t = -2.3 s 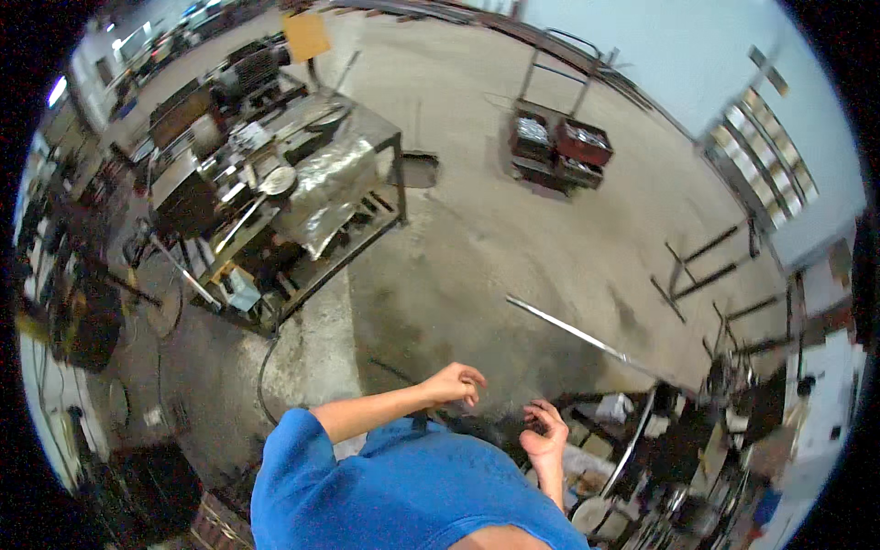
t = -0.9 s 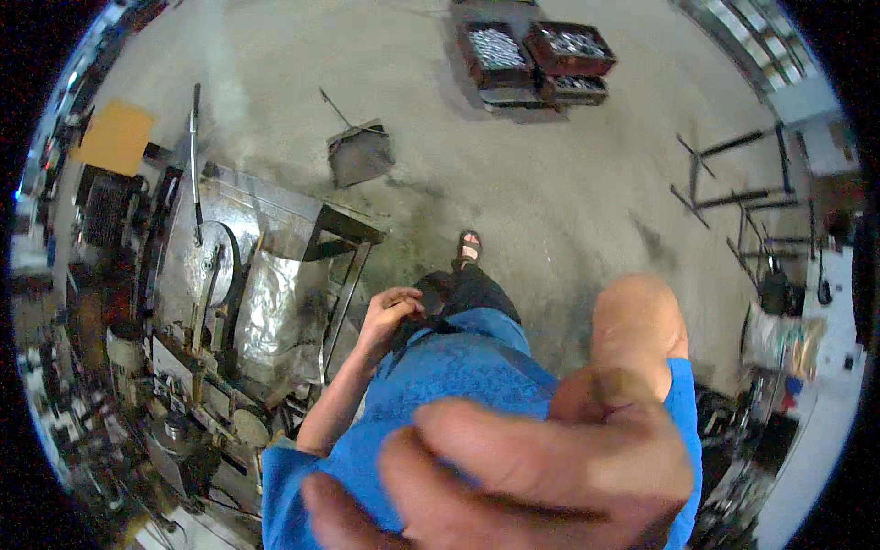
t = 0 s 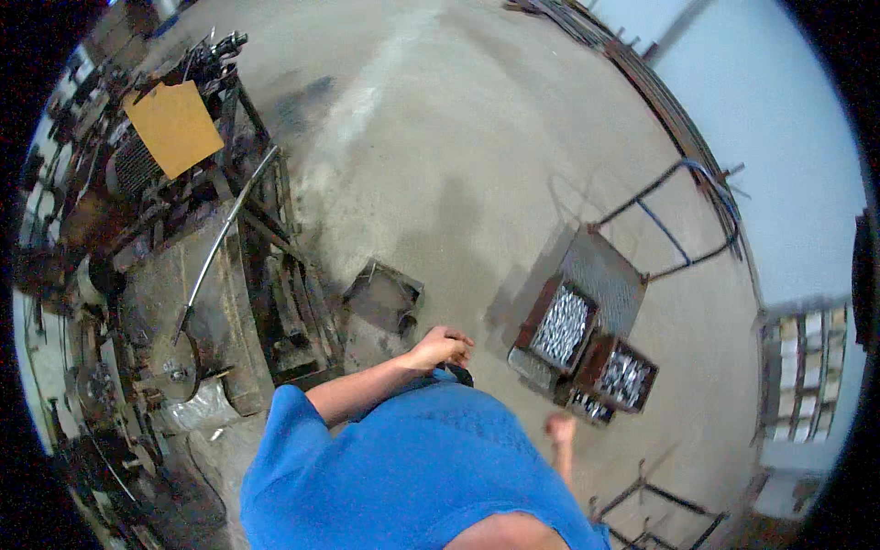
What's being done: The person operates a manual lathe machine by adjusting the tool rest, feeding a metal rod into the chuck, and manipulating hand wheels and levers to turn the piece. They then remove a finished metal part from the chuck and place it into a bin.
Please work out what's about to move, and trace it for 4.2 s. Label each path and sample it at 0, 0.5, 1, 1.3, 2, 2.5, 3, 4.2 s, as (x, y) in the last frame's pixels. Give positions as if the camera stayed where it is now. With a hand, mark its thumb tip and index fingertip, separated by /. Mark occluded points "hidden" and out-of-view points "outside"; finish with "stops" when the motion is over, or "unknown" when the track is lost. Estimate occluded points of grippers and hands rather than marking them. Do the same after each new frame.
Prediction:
left hand: (463, 348)/(470, 345) (486, 222)/(488, 222) (400, 206)/(400, 207) (399, 151)/(400, 155) (362, 77)/(360, 81) (307, 56)/(307, 59) (264, 29)/(262, 33) (209, 42)/(206, 47)
right hand: (549, 418)/(549, 421) (565, 299)/(566, 304) (536, 144)/(534, 147) (498, 120)/(496, 124) (425, 31)/(424, 36) (378, 17)/(379, 21) (323, 9)/(321, 11) outside

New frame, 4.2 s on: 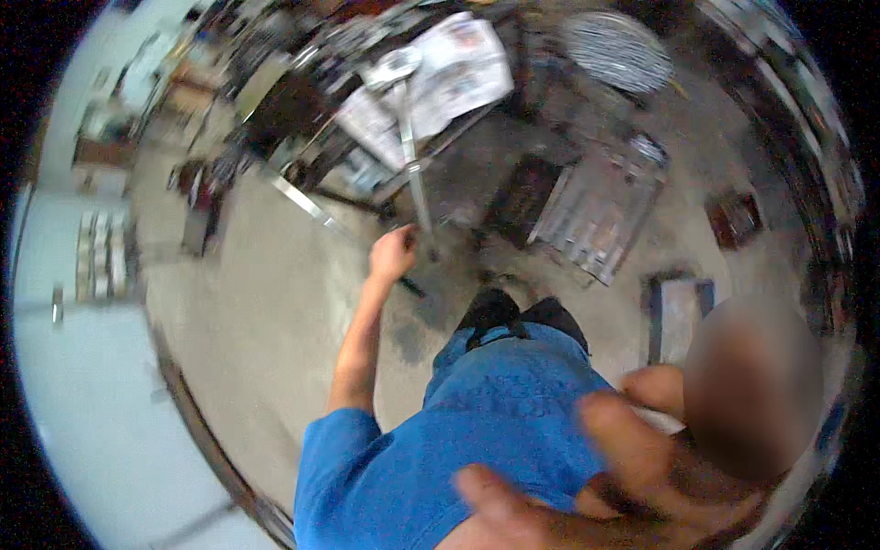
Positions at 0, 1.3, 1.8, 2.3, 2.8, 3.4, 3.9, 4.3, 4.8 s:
left hand: (410, 242)/(412, 228) (504, 305)/(501, 313) (543, 249)/(545, 260) (543, 227)/(545, 237) (537, 219)/(539, 228) (497, 206)/(500, 216) (471, 203)/(472, 212) (459, 208)/(461, 208) (470, 212)/(470, 211)
right hand: outside/(484, 515) (603, 189)/(605, 193) (613, 178)/(615, 186) (608, 162)/(612, 169) (604, 157)/(607, 164) (571, 145)/(573, 152) (565, 139)/(566, 145) (526, 91)/(518, 90) (517, 105)/(522, 109)

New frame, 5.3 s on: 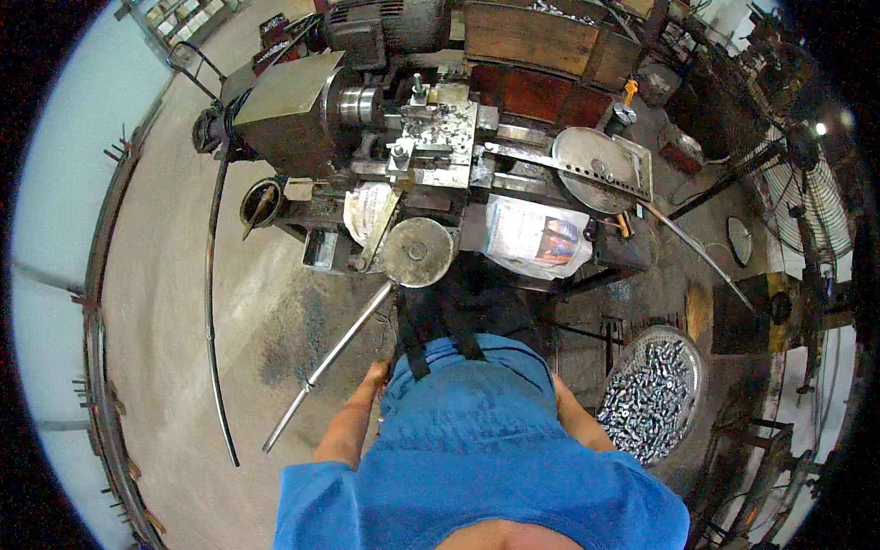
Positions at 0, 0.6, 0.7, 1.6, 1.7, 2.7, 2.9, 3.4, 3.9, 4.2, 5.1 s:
long curved chuck lever: (210, 309) (210, 309) (210, 309) (210, 309) (210, 309) (210, 309) (210, 309) (210, 309) (210, 309) (210, 309) (184, 274)
small shiny metal part: hidden hidden hidden hidden hidden hidden (662, 344) (488, 240) (435, 201) (413, 110) (413, 115)
left hand: (389, 359)/(394, 365) (382, 391)/(388, 399) (378, 388)/(383, 396) (380, 363)/(381, 367) (378, 363)/(379, 367) (394, 379)/(397, 366) (383, 306)/(392, 299) (467, 224)/(481, 240) (402, 200)/(402, 208) (203, 228)/(198, 207) (174, 293)/(174, 293)
right hand: (542, 385)/(536, 391) (542, 391)/(537, 396) (539, 390)/(534, 395) (558, 384)/(553, 391) (576, 371)/(571, 372) (639, 356)/(646, 356) (655, 347)/(654, 340) (495, 301)/(467, 256) (430, 252)/(409, 220) (411, 124)/(411, 114) (380, 105)/(397, 103)

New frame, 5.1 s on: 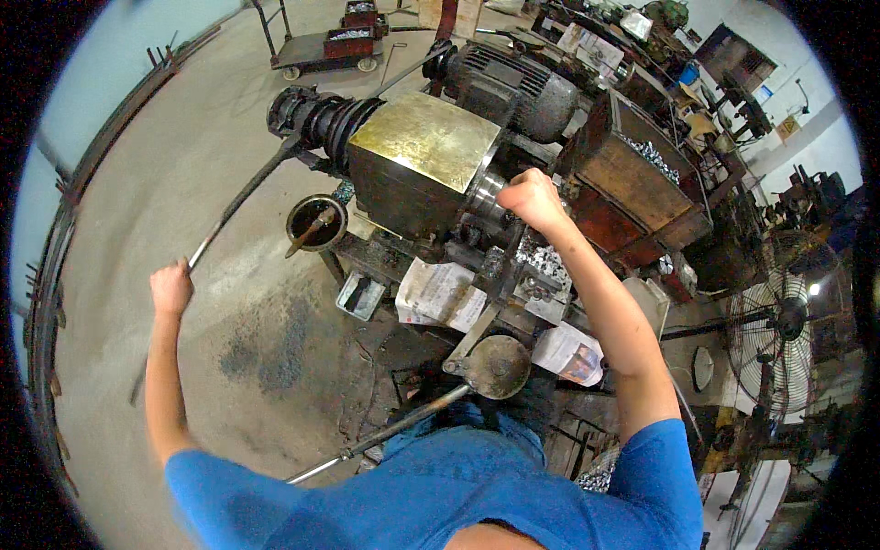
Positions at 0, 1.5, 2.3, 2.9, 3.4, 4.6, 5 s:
long curved chuck lever: (199, 254) (252, 273) (252, 273) (252, 273) (252, 273) (252, 273) (321, 254)
steel cross-slide lever with small disc: (392, 429) (414, 414) (401, 414) (394, 412) (410, 418) stops
steel feed lever with large disc: (686, 410) (641, 408) (615, 434) (631, 418) (678, 384) (685, 390) (685, 390)
lathe tool carriage: (539, 268) (472, 263) (483, 264) (483, 258) (481, 257) (560, 252) (560, 252)
small shiny metal part: (503, 199) (473, 208) (473, 208) (473, 208) (473, 208) (471, 195) (483, 199)
left hand: (182, 272)/(182, 272) (367, 454)/(359, 444) (351, 445)/(352, 439) (350, 445)/(347, 437) (348, 285)/(337, 272) (214, 264)/(207, 270) (269, 315)/(252, 319)
right hand: (506, 199)/(518, 201) (647, 449)/(658, 442) (595, 493)/(601, 493) (629, 468)/(638, 461) (663, 398)/(687, 389) (503, 236)/(502, 225) (514, 232)/(518, 224)

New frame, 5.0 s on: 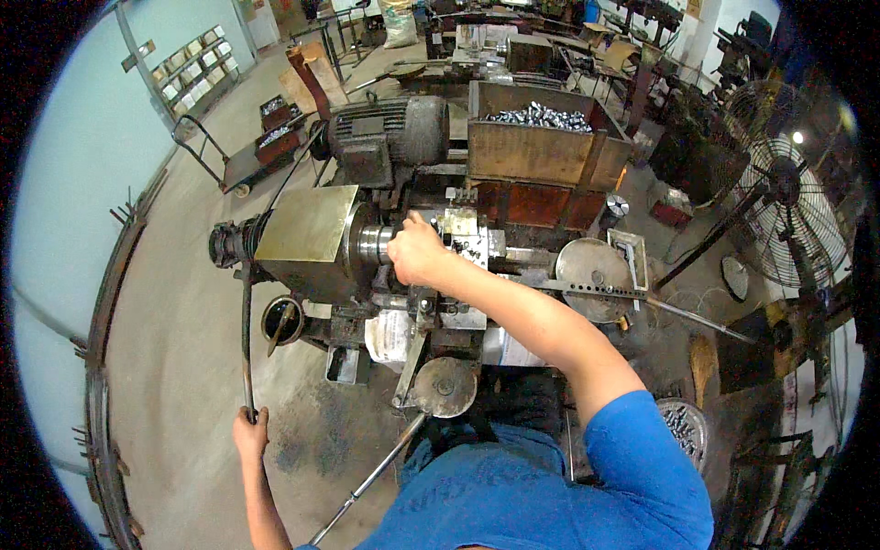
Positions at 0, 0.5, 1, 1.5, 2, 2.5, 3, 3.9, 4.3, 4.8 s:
long curved chuck lever: (247, 357) (278, 351) (414, 381) (414, 381) (414, 381) (414, 381) (414, 381) (200, 385) (214, 399) (214, 399)
steel feed lever with large disc: (698, 319) (698, 319) (698, 319) (698, 319) (698, 319) (698, 319) (698, 319) (698, 319) (698, 319) (682, 305)
small shiny metal part: (395, 245) (511, 116) hidden hidden hidden hidden hidden hidden hidden hidden
small shiny metal part: hidden hidden (660, 416) (654, 395) (456, 332) (433, 315) (406, 242) (393, 239) (397, 247) (397, 247)
left hand: (264, 413)/(255, 420) (253, 396)/(250, 395) (277, 393)/(269, 387) (246, 381)/(237, 367) (454, 333)/(451, 304) (407, 314)/(426, 290) (257, 348)/(256, 327) (196, 408)/(195, 408) (270, 380)/(268, 374) (318, 373)/(317, 367)
right hand: (405, 266)/(409, 257) (524, 177)/(530, 133) (655, 423)/(661, 416) (648, 401)/(651, 393) (476, 379)/(457, 351) (454, 359)/(424, 338) (413, 263)/(415, 253) (385, 242)/(394, 238) (489, 260)/(486, 244) (663, 307)/(665, 293)

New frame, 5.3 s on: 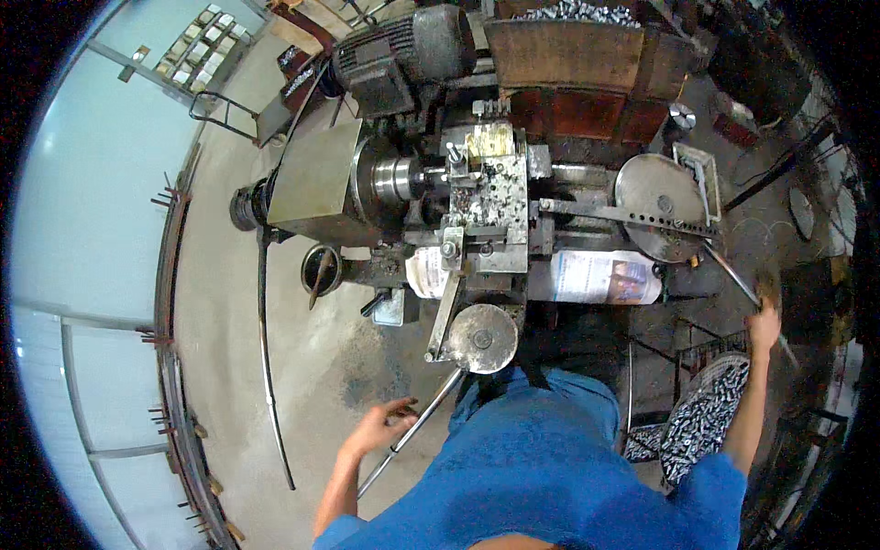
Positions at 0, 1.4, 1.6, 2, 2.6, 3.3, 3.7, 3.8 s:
long curved chuck lever: (265, 357) (265, 357) (265, 357) (265, 357) (265, 357) (265, 357) (268, 340) (282, 331)
steel cross-slide lever with small disc: (419, 419) (436, 399) (435, 399) (435, 403) (426, 416) stops
steel feed lever with large disc: (743, 286) (698, 327) (696, 319) (750, 271) (765, 275) stops
left hand: (413, 419)/(410, 400) (422, 426)/(432, 415) (421, 426)/(430, 414) (432, 425)/(434, 418) (387, 299)/(375, 301) (353, 312)/(348, 307) (262, 364)/(266, 373) (297, 358)/(293, 370)
right hand: (755, 316)/(764, 300) (692, 422)/(711, 411) (697, 400)/(712, 385) (769, 297)/(782, 281) (679, 353)/(687, 337) (508, 225)/(488, 192) (427, 211)/(424, 200) (435, 205)/(434, 195)

